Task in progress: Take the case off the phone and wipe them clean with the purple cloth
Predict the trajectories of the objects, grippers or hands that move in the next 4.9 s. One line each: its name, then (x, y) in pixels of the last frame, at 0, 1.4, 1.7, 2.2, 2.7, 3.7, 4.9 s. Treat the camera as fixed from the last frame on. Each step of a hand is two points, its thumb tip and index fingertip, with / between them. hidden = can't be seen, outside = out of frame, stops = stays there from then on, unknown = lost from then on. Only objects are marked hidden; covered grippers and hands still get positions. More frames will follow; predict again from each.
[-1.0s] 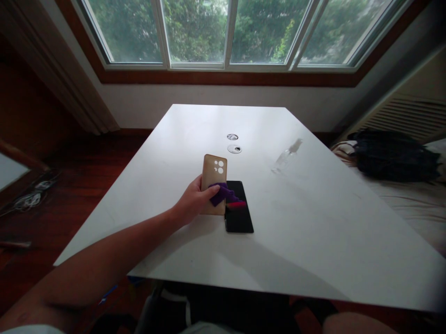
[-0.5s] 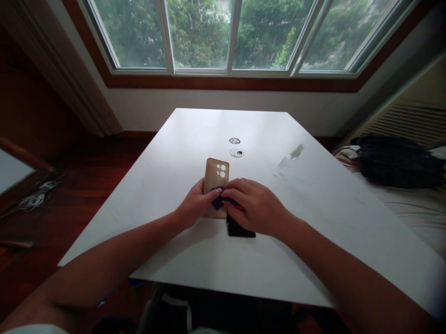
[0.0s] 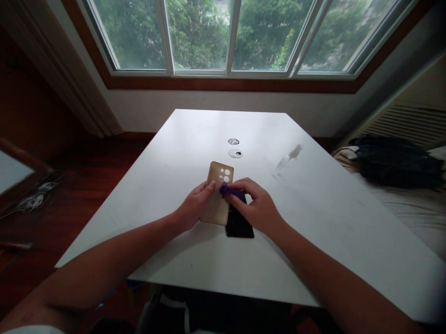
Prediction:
beige phone case: (217, 193) (232, 194) (232, 190) (225, 205) (223, 211) (214, 208) (215, 211)
purple cloth: (232, 193) (256, 188) (259, 184) (248, 190) (246, 193) (251, 194) (237, 202)
left hand: (217, 182)/(223, 184) (230, 197)/(228, 200) (228, 194)/(225, 194) (234, 209)/(228, 178) (240, 226)/(228, 176) (222, 190)/(239, 193) (228, 196)/(227, 176)
right hand: (231, 194)/(228, 188) (243, 184)/(242, 181) (253, 177)/(248, 174) (240, 186)/(237, 183) (238, 189)/(232, 186) (245, 194)/(248, 190) (237, 206)/(237, 198)

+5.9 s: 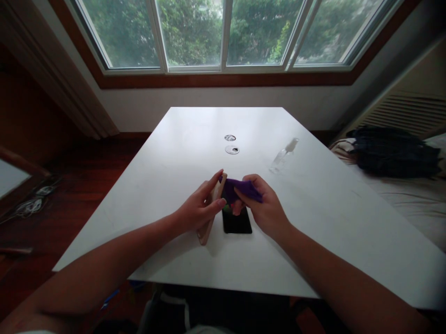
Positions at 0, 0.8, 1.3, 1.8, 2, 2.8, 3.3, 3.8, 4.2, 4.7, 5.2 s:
beige phone case: (212, 209) (206, 202) (205, 207) (209, 213) (211, 213) (202, 207) (211, 209) (213, 209) (217, 210) stops
purple cloth: (240, 190) (253, 175) (233, 196) (239, 195) (240, 193) (236, 202) (237, 197) (242, 196) (241, 204) (262, 193) (250, 187)
left hand: (224, 201)/(221, 171) (210, 182)/(222, 170) (212, 184)/(225, 173) (220, 203)/(220, 172) (221, 207)/(221, 172) (207, 179)/(231, 184) (221, 197)/(218, 168) (218, 184)/(228, 173) (221, 187)/(229, 174) (221, 183)/(233, 181) (224, 186)/(235, 185)
right hand: (236, 190)/(242, 186) (247, 177)/(250, 173) (236, 204)/(232, 198) (234, 200)/(240, 190) (236, 190)/(239, 189) (239, 210)/(235, 199) (230, 198)/(236, 193) (237, 200)/(237, 189) (239, 209)/(230, 190) (245, 187)/(257, 190) (243, 182)/(242, 187)

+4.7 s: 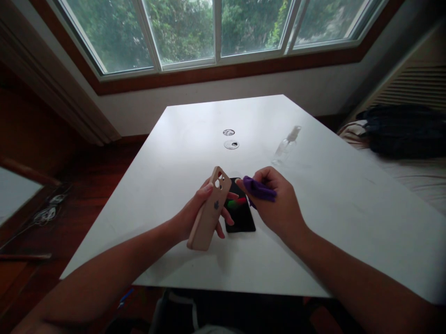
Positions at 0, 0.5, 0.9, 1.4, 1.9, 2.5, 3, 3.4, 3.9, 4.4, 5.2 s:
beige phone case: (210, 210) (211, 212) (212, 213) (212, 212) (212, 214) (210, 217) (205, 210) (206, 212) (213, 220) (212, 211) (212, 211)
purple cloth: (259, 189) (246, 184) (247, 185) (250, 182) (241, 189) (235, 200) (239, 188) (233, 198) (238, 196) (235, 194) (244, 174)
left hand: (212, 183)/(228, 178) (217, 185)/(230, 182) (218, 185)/(230, 182) (219, 186)/(229, 181) (221, 188)/(232, 182) (225, 192)/(235, 189) (212, 181)/(229, 179) (215, 183)/(233, 187) (227, 218)/(224, 174) (228, 221)/(212, 169) (221, 205)/(206, 171)
right hand: (240, 185)/(253, 186) (238, 179)/(238, 184) (241, 178)/(242, 177) (245, 178)/(252, 166) (236, 193)/(245, 160) (237, 207)/(226, 175) (236, 191)/(246, 155) (234, 208)/(233, 173) (237, 198)/(246, 160) (228, 195)/(231, 168) (243, 172)/(251, 162)

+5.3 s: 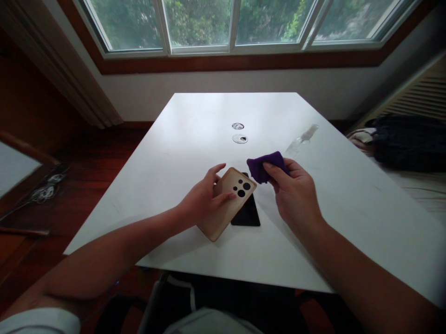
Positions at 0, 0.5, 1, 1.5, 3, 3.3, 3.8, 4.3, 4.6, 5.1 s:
beige phone case: (226, 204) (227, 213) (228, 212) (244, 199) (240, 176) (243, 187) (231, 195) (212, 175) (228, 190) (231, 198)
purple cloth: (266, 167) (251, 177) (245, 186) (261, 176) (251, 183) (264, 174) (251, 190) (247, 195) (251, 193) (251, 194)
left hand: (235, 194)/(224, 165) (234, 190)/(231, 172) (234, 190)/(233, 173) (241, 196)/(229, 206) (225, 179)/(224, 185) (235, 193)/(228, 198) (231, 194)/(231, 195) (209, 170)/(213, 176) (230, 192)/(234, 188) (232, 211)/(239, 207)
right hand: (265, 164)/(269, 159) (245, 180)/(244, 176) (243, 183)/(243, 170) (264, 173)/(259, 156) (253, 178)/(245, 174) (268, 169)/(263, 163) (250, 191)/(244, 185) (242, 195)/(234, 194) (249, 191)/(241, 184) (253, 196)/(244, 192)

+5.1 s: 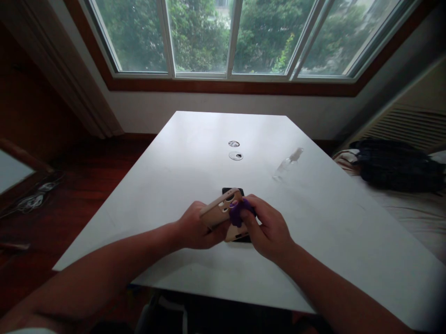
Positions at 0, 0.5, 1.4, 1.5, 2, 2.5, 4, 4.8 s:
beige phone case: (224, 213) (204, 191) (225, 195) (228, 201) (227, 199) (225, 196) (229, 205) (214, 192)
purple cloth: (241, 212) (241, 202) (255, 192) (249, 196) (249, 192) (248, 193) (245, 197) (228, 213)
left hand: (225, 227)/(231, 223) (210, 197)/(208, 214) (219, 197)/(221, 192) (223, 202)/(221, 199) (221, 199)/(213, 206) (219, 195)/(212, 205) (221, 211)/(209, 219) (206, 193)/(202, 205)
right hand: (243, 213)/(235, 209) (240, 200)/(234, 197) (258, 198)/(250, 188) (254, 202)/(246, 193) (254, 196)/(248, 182) (247, 190)/(243, 183) (246, 196)/(242, 201) (226, 216)/(225, 218)

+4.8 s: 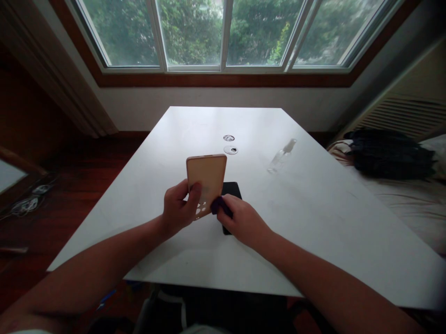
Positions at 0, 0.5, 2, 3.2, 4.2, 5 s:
beige phone case: (206, 185) (209, 176) (219, 195) (220, 191) (217, 189) (218, 216)
purple cloth: (221, 206) (247, 183) (243, 181) (248, 178) (245, 183) (245, 182)
left hand: (198, 186)/(194, 199) (205, 185)/(204, 193) (212, 189)/(213, 187) (211, 188)/(210, 186) (207, 183)/(206, 184) (214, 190)/(206, 207)
right hand: (219, 209)/(218, 211) (243, 183)/(240, 178) (246, 182)/(239, 176) (249, 180)/(245, 169) (242, 183)/(241, 188) (240, 181)/(240, 191)

